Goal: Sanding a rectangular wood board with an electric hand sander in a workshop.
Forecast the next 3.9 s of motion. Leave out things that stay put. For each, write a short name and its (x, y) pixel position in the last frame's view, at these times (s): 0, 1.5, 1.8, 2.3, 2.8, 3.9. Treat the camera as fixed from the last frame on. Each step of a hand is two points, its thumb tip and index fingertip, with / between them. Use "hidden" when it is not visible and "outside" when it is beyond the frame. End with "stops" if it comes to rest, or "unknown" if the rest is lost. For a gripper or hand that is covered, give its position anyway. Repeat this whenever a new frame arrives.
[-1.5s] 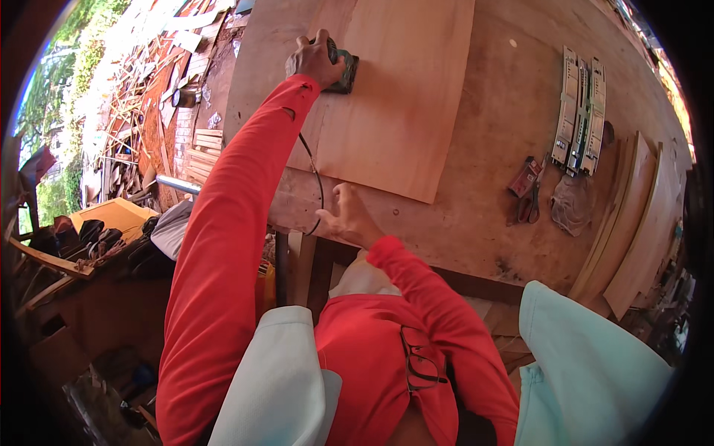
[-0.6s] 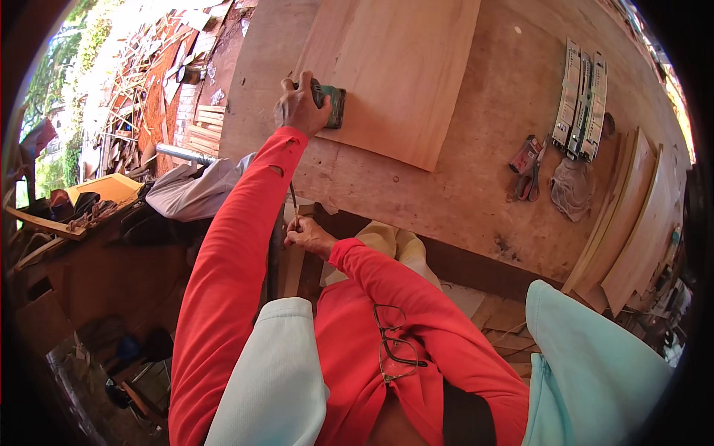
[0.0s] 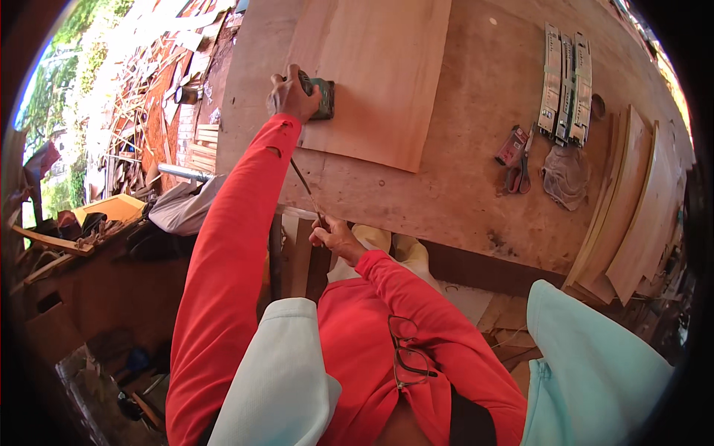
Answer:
green electric hand sander: (317, 96) outside outside outside (354, 3) (324, 20)
black sander power cord: (306, 186) (342, 78) (352, 68) (359, 78) (375, 91) (346, 118)
left hand: (315, 87)/(297, 70) outside outside outside outside (322, 8)/outside
right hand: (314, 230)/(313, 229) (346, 134)/(345, 134) (342, 133)/(342, 133) (340, 143)/(337, 142) (371, 154)/(367, 145) (349, 193)/(340, 190)

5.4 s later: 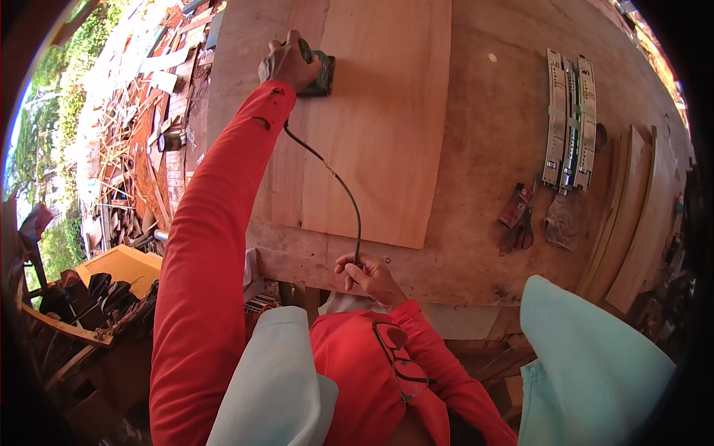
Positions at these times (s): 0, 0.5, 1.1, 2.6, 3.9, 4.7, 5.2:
green electric hand sander: (316, 69) (319, 57) (318, 42) outside outside outside (321, 19)
black sander power cord: (344, 186) (361, 163) (351, 161) (348, 131) (354, 128) (362, 133) (361, 142)
left hand: (316, 57)/(297, 39) (316, 43)/(299, 21) (318, 26)/(305, 8) outside outside outside (324, 3)/outside
right hand: (349, 267)/(340, 265) (375, 214)/(370, 217) (371, 209)/(368, 217) (355, 220)/(356, 221) (360, 216)/(358, 221) stops

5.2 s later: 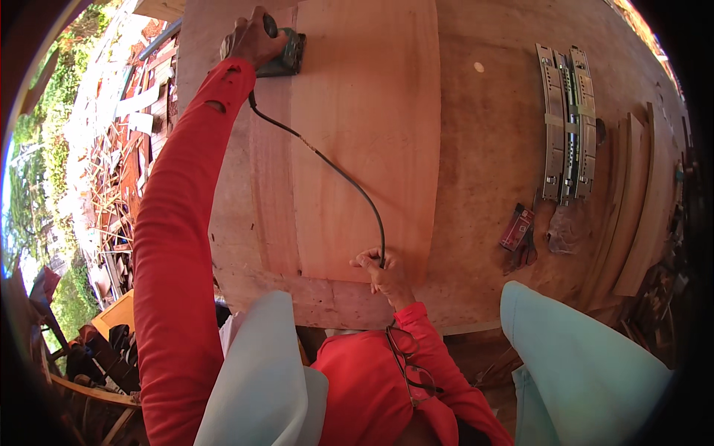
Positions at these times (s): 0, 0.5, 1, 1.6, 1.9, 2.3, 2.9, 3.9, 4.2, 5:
green electric hand sander: (282, 49) (293, 21) (303, 46) (296, 89) (280, 107) (285, 139) (299, 179) (301, 234) (299, 253) (297, 229)
black sander power cord: (350, 181) (343, 172) (368, 185) (360, 229) (357, 247) (364, 268) (375, 293) (376, 291) (373, 299) (395, 308)
left hand: (282, 31)/(264, 13) outside (312, 19)/(289, 8) (291, 59)/(273, 51) (275, 85)/(252, 83) (280, 117)/(258, 112) (298, 163)/(275, 157) (295, 226)/(272, 209) (293, 245)/(266, 235) (317, 278)/(295, 253)
right hand: (360, 257)/(359, 261) (361, 259)/(360, 262) (388, 269)/(380, 264) (387, 335)/(380, 332) (386, 342)/(379, 340) (388, 353)/(381, 350) (390, 367)/(383, 364) (400, 350)/(396, 343) (409, 337)/(413, 322) (298, 235)/(274, 203)

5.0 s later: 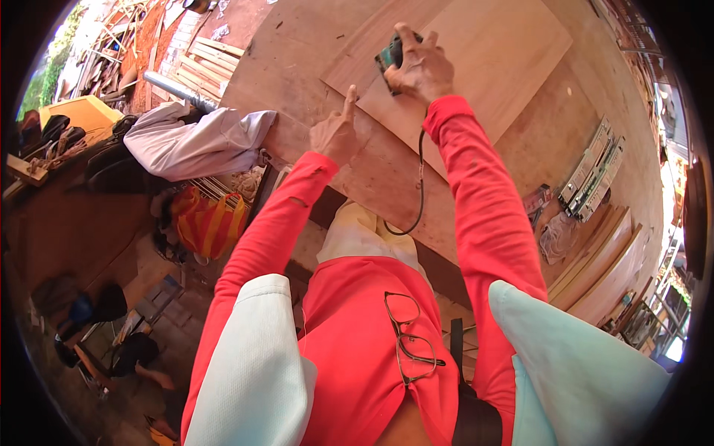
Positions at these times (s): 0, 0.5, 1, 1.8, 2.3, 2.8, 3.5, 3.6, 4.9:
green electric hand sander: (394, 59) (405, 54) (438, 25) (450, 5) (425, 38) (438, 33) (429, 31) (424, 35) (410, 8)
black sander power cord: (422, 190) (423, 174) (425, 147) (438, 113) (419, 133) (427, 145) (415, 138) (414, 138) (399, 123)
left hand: (349, 124)/(350, 86) (363, 125)/(364, 84) (385, 93)/(390, 57) (407, 66)/(418, 41) (376, 100)/(379, 84) (349, 122)/(355, 108) (328, 138)/(333, 126) (327, 138)/(332, 125) (316, 144)/(323, 136)
right hand: (390, 64)/(399, 26) (401, 45)/(414, 17) (440, 16)/outside outside (425, 34)/(427, 8) (439, 28)/(445, 5) (429, 29)/(436, 6) (426, 28)/(433, 3) outside

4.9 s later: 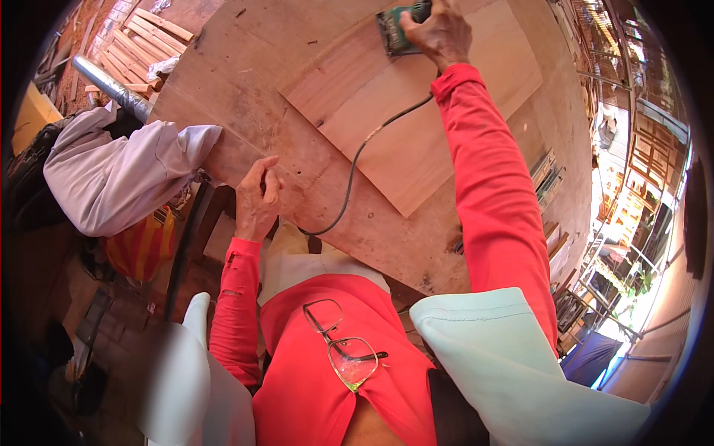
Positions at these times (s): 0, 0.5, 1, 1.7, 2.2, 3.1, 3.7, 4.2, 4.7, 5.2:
green electric hand sander: (402, 28) (380, 53) (363, 73) (380, 87) (368, 103) (334, 123) (388, 88) (427, 43) (424, 48) (410, 47)
black sander power cord: (359, 152) (345, 164) (340, 177) (350, 199) (348, 211) (342, 221) (363, 202) (375, 160) stops
left hand: (270, 173)/(276, 161) (270, 176)/(276, 164) (257, 175)/(256, 170) (265, 176)/(258, 174) (266, 176)/(259, 173) (263, 177)/(253, 174) (303, 156)/(306, 138) (361, 102)/(372, 72) (363, 106)/(384, 77) (349, 93)/(357, 74)
right hand: (409, 15)/(433, 3) (384, 43)/(409, 21) (366, 66)/(390, 41) (383, 76)/(404, 54) (365, 96)/(385, 70) (333, 129)/(345, 97) (392, 80)/(412, 54) (438, 24)/(456, 11) (431, 37)/(449, 21) (407, 37)/(428, 18)

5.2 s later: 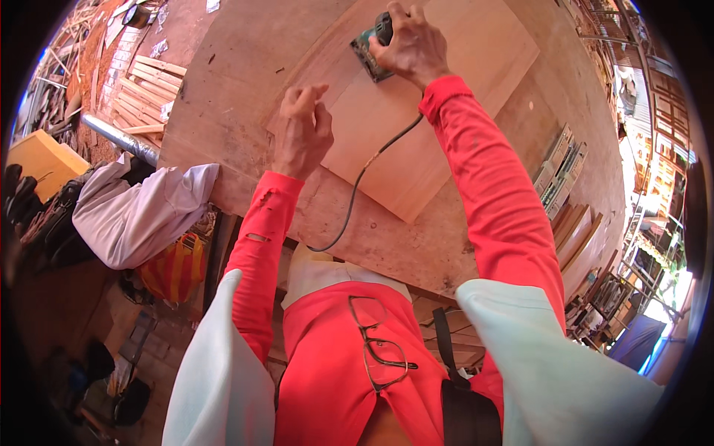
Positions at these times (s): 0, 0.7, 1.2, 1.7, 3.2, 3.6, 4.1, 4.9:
green electric hand sander: (376, 49) (380, 81) (375, 80) (375, 60) (396, 41) (364, 94) (356, 84) (405, 41)
black sander power cord: (361, 173) (339, 191) (337, 190) (329, 180) (327, 167) (330, 200) (316, 200) (333, 139)
left hand: (322, 112)/(326, 92) (397, 71)/(373, 43) (367, 71)/(368, 49) (373, 71)/(379, 47) (394, 52)/(397, 29) (360, 99)/(363, 73) (356, 88)/(365, 60) (413, 33)/(404, 6)
right hand: (369, 41)/(386, 14) (376, 98)/(371, 84) (337, 40)/(364, 23) (371, 29)/(384, 20) (394, 8)/(404, 2) (351, 65)/(363, 48) (338, 56)/(348, 44) (448, 44)/(446, 26)

